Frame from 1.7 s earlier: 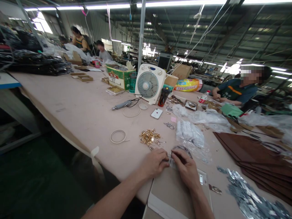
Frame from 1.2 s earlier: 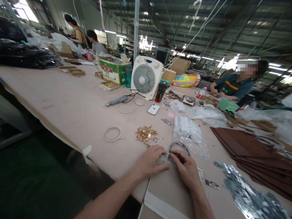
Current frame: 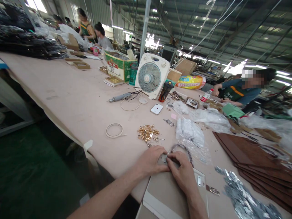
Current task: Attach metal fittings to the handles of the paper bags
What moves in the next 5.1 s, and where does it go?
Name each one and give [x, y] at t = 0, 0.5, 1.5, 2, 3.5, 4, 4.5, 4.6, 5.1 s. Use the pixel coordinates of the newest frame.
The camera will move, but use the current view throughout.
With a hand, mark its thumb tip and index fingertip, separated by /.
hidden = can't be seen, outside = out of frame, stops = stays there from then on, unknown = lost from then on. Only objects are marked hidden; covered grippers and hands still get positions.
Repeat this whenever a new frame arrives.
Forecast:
grey cylindrical pressing tool: hidden hidden outside hidden [233, 199] [233, 198] [219, 178] [216, 176] [216, 184]
left hand: [171, 170]/[169, 156] [170, 169]/[168, 156] [168, 167]/[170, 156] [168, 164]/[171, 155] unknown
right hand: [168, 159]/[168, 159] [168, 160]/[167, 157] outside unknown

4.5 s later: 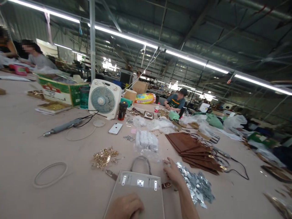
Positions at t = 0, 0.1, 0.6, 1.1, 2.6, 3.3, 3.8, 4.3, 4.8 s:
grey cylindrical pressing tool: [168, 172] [166, 172] [167, 178] [178, 176] [160, 176] [168, 184] [159, 185] [165, 178] [158, 178]
beige paper bag with handle: [138, 198] [138, 198] [138, 198] [138, 216] [137, 217] stops
right hand: [165, 169]/[166, 157] [163, 170]/[162, 156] [168, 179]/[162, 163] [178, 160]/[175, 159] [163, 162]/[160, 168] [177, 171]/[173, 179] [161, 173]/[158, 184] [171, 166]/[168, 175] [164, 165]/[163, 175]

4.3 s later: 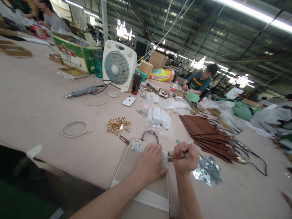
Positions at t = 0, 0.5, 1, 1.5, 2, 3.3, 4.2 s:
grey cylindrical pressing tool: [178, 155] [170, 153] [172, 153] [161, 141] [159, 143] [156, 151] [154, 148]
left hand: [169, 170]/[163, 149] [169, 169]/[163, 149] [150, 156]/[155, 144] [149, 155]/[151, 151] [148, 153]/[151, 151] [151, 161]/[152, 147] [151, 161]/[153, 150]
right hand: [187, 145]/[181, 153] [178, 142]/[175, 152] [179, 143]/[172, 146] [167, 130]/[161, 134] [165, 130]/[159, 135] [168, 144]/[163, 151] [160, 136]/[156, 144]

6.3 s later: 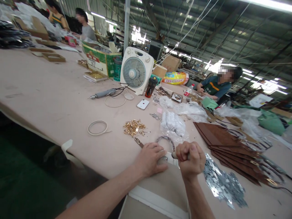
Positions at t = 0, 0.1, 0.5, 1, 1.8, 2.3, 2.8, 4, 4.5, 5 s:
grey cylindrical pressing tool: [182, 156] [175, 157] [184, 158] [179, 156] [175, 157] [172, 158] [168, 153] [184, 158] [193, 158] [171, 156]
left hand: [168, 168]/[168, 155] [168, 168]/[168, 156] [167, 164]/[169, 155] [167, 166]/[168, 155] [168, 166]/[167, 156] [168, 169]/[166, 157] [168, 169]/[167, 157] [169, 171]/[167, 154] [167, 168]/[166, 149] [164, 163]/[164, 154]
right hand: [185, 146]/[181, 155] [182, 145]/[179, 156] [196, 148]/[190, 156] [188, 144]/[184, 153] unknown

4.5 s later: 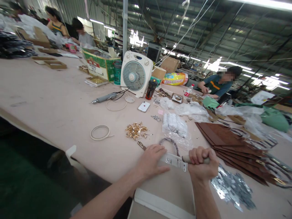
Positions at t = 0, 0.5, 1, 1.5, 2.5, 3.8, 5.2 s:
grey cylindrical pressing tool: [196, 159] [174, 158] [174, 158] [182, 160] [173, 154] [155, 145] [156, 149]
left hand: [170, 170]/[169, 151] [167, 165]/[167, 155] [167, 166]/[167, 156] [167, 165]/[167, 153] [166, 169]/[165, 147] [154, 160]/[154, 153] [157, 166]/[152, 153]
right hand: [208, 150]/[203, 158] [183, 147]/[180, 155] [184, 148]/[181, 158] [191, 149]/[187, 157] [181, 143]/[179, 152] [155, 132]/[154, 141] [158, 138]/[158, 148]

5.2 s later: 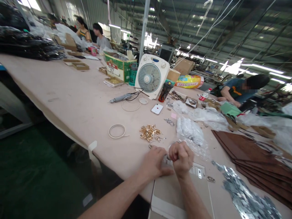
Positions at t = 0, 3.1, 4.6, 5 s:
grey cylindrical pressing tool: [175, 156] [242, 216] hidden hidden
beige paper bag with handle: [180, 192] [178, 189] [169, 175] [169, 175]
right hand: [178, 145]/[177, 155] [199, 190]/[201, 183] unknown

